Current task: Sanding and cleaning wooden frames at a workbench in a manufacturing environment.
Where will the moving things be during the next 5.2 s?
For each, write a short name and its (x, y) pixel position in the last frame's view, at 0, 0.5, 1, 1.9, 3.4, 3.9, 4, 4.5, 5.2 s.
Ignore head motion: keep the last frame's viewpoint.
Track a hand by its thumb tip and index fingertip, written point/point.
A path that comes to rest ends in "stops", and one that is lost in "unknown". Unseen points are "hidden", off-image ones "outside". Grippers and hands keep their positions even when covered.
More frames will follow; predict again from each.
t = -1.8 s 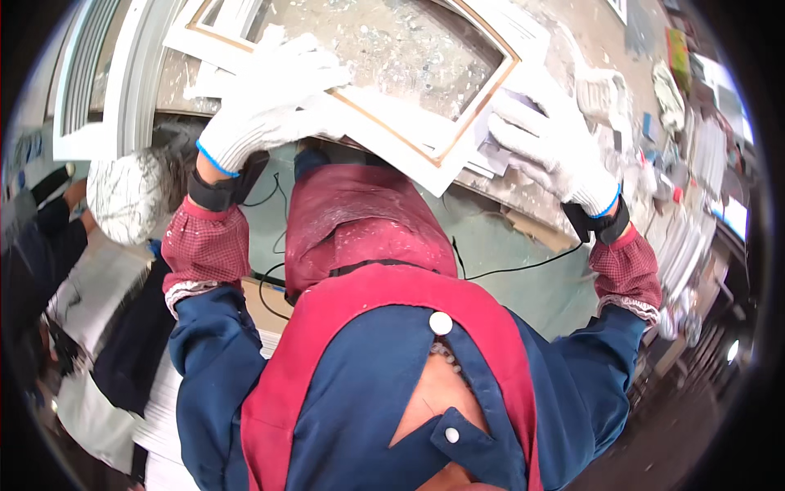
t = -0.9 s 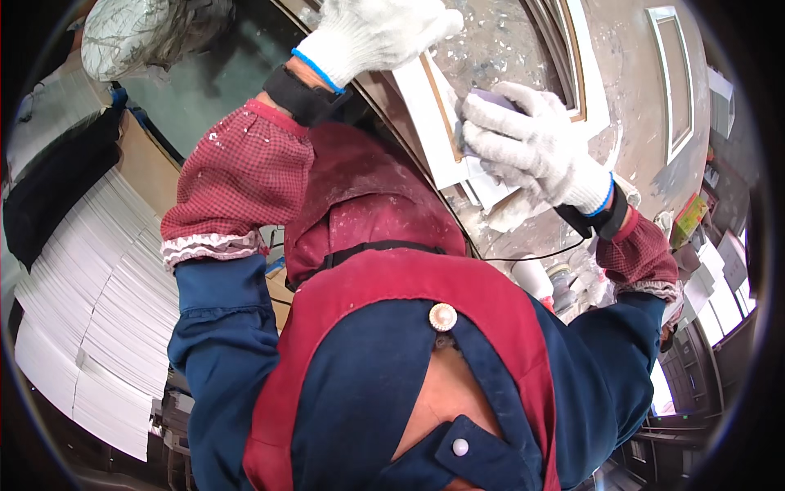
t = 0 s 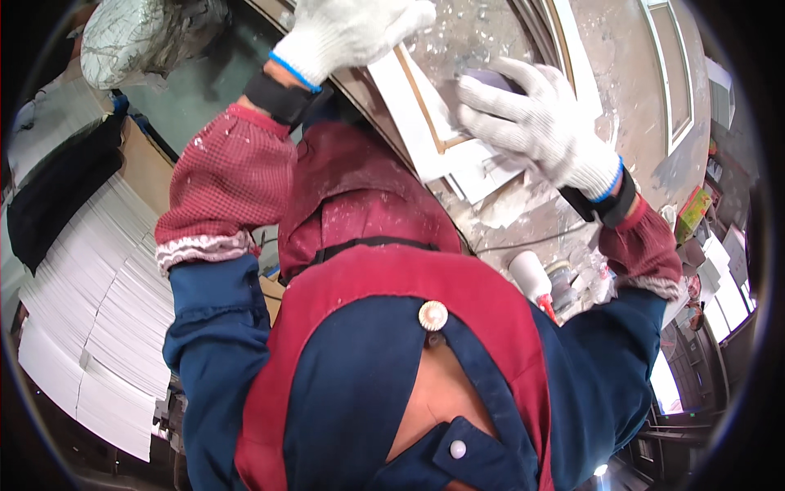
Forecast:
white wooden frame with brown inner groove: (469, 41) (468, 47) (468, 37) (459, 10) (465, 7) (477, 12) (455, 2) outside outside
purple and blue sanding sponge: (488, 88) (510, 93) (461, 85) (573, 157) (577, 228) stops
left hand: (437, 18)/(420, 19) (421, 23)/(416, 26) (414, 17)/(414, 18) (406, 18)/(417, 18) (450, 122)/(429, 82) (451, 122)/(445, 81) (448, 121)/(438, 80) (456, 128)/(436, 85) (457, 130)/(439, 88)
right hand: (506, 145)/(465, 115) (509, 142)/(480, 123) (481, 132)/(453, 118) (563, 159)/(589, 138) (583, 207)/(575, 219) (574, 205)/(573, 214) (569, 192)/(571, 199) (587, 213)/(585, 215) (624, 259)/(634, 253)

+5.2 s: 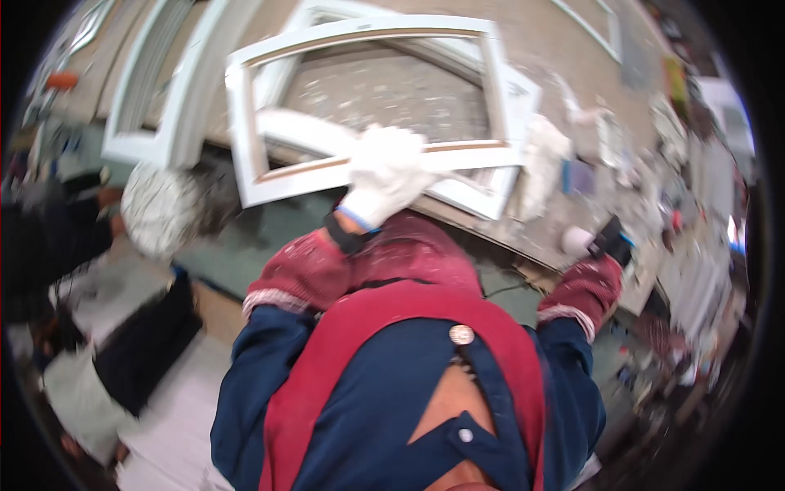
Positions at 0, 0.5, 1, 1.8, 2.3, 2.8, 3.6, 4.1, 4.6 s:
white wooden frame with brown inner groove: (372, 98) (384, 95) (387, 96) (394, 93) (395, 92) (396, 92) (396, 95) (388, 98) (382, 97)
small metal putty knife: hidden (616, 168) (610, 153) (597, 141) (603, 142) (594, 137) (609, 151) (591, 146) (507, 145)
right hand: (638, 169)/(642, 156) (623, 160)/(620, 158) (612, 151)/(615, 145) (605, 140)/(604, 139) (612, 147)/(610, 144) (600, 140)/(601, 137) (616, 153)/(613, 152) (604, 161)/(595, 149) (520, 175)/(512, 153)

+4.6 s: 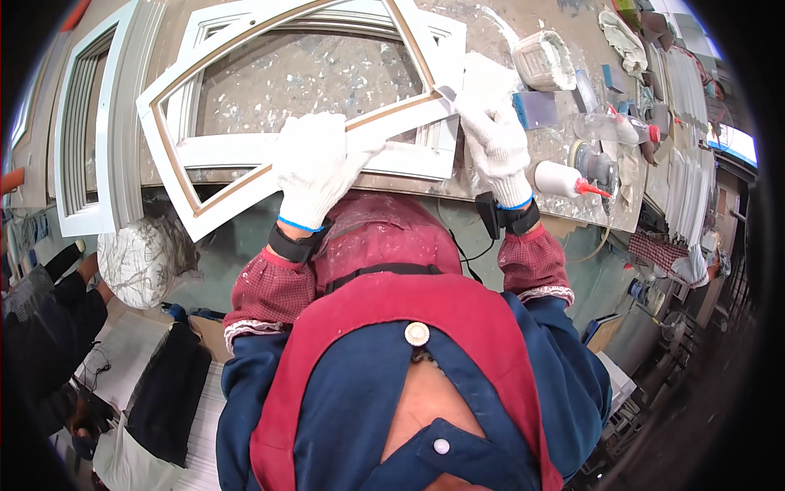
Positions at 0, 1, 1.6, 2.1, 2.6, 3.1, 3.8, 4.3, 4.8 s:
white wooden frame with brown inner groove: (294, 83) (295, 83) (313, 92) (331, 81) (341, 65) stops
small metal putty knife: (448, 95) (449, 85) (410, 120) (394, 118) stops
left hand: (378, 145)/(338, 129) (375, 144)/(337, 127) (279, 159)/(289, 119) (313, 106)/(300, 98) (312, 78)/(307, 67) stops
right hand: (471, 123)/(455, 102) (469, 108)/(461, 89) (444, 122)/(415, 101) (424, 106)/(392, 100) (422, 101)/(392, 89) (420, 101)/(384, 96) (413, 105)/(398, 103) (426, 99)/(388, 97) (404, 110)/(423, 104)

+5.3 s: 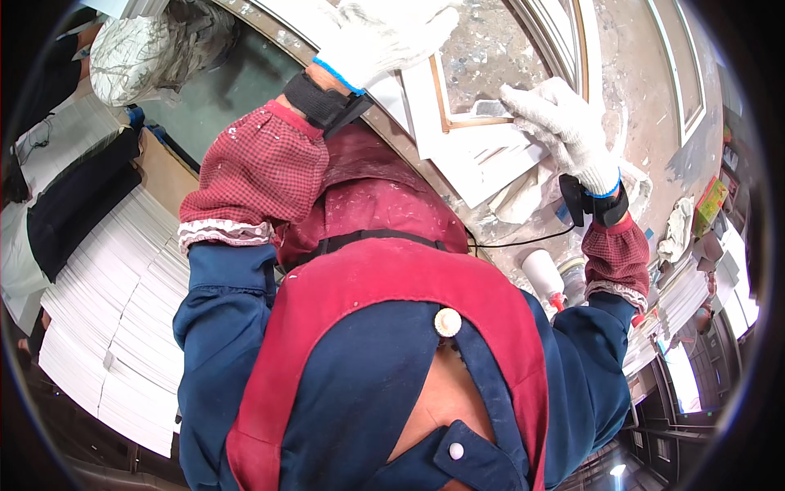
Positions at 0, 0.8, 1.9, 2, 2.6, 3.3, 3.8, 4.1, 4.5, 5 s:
right hand: (533, 129)/(504, 94) (531, 118)/(503, 93) (527, 115)/(497, 93) (526, 116)/(497, 94) (532, 118)/(500, 92) (522, 123)/(498, 93) (512, 123)/(512, 116) (522, 125)/(513, 106) (516, 111)/(501, 94) (517, 107)/(502, 96)

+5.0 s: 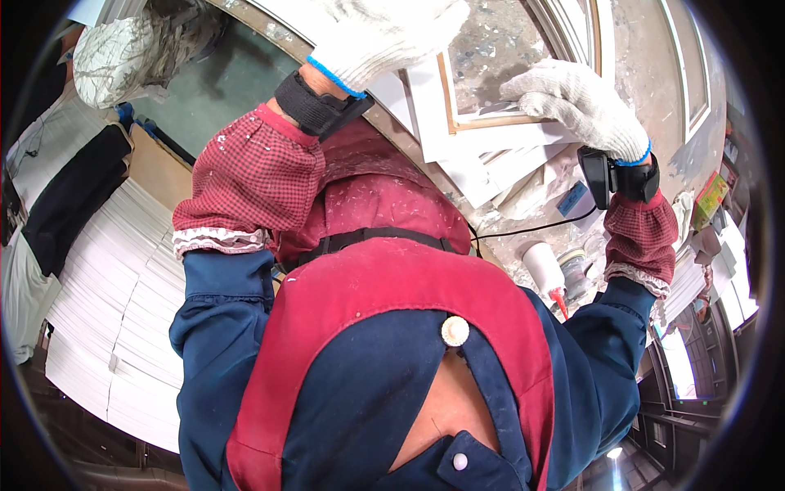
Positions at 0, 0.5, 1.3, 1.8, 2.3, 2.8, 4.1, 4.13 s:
white wooden frame with brown inner groove: (504, 34) (501, 34) (506, 35) (503, 37) (501, 36) (504, 37) outside outside
small metal putty knife: (497, 104) (490, 98) (511, 107) (489, 107) (494, 108) (490, 110) (630, 207) (629, 205)
right hand: (530, 104)/(513, 91) (528, 97)/(508, 82) (544, 114)/(524, 96) (537, 114)/(502, 90) (545, 115)/(510, 88) (534, 123)/(502, 94) (632, 222)/(634, 215) (630, 219)/(632, 213)

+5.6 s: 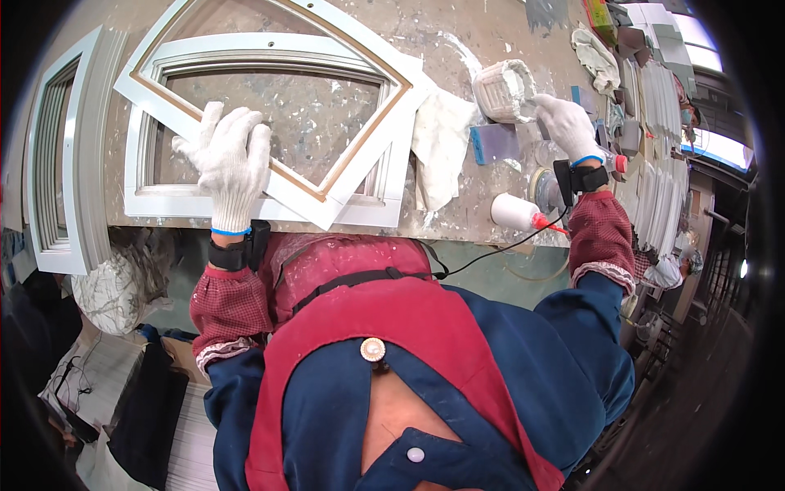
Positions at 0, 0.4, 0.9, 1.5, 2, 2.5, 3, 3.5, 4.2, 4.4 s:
white wooden frame with brown inner groove: (273, 82) (272, 84) (273, 85) (273, 91) (285, 111) (288, 113) stops
small metal putty knife: (530, 102) (540, 109) (538, 101) (518, 106) (346, 153) (341, 161) (338, 165) (332, 159) (340, 170) (338, 168)
right hand: (540, 109)/(540, 107) (552, 111)/(546, 107) (549, 96)/(540, 100) (533, 111)/(521, 115) (381, 142)/(342, 142) (358, 156)/(359, 151) (346, 160)/(384, 151) (341, 156)/(376, 151) (363, 161)/(352, 165) (343, 157)/(375, 161)

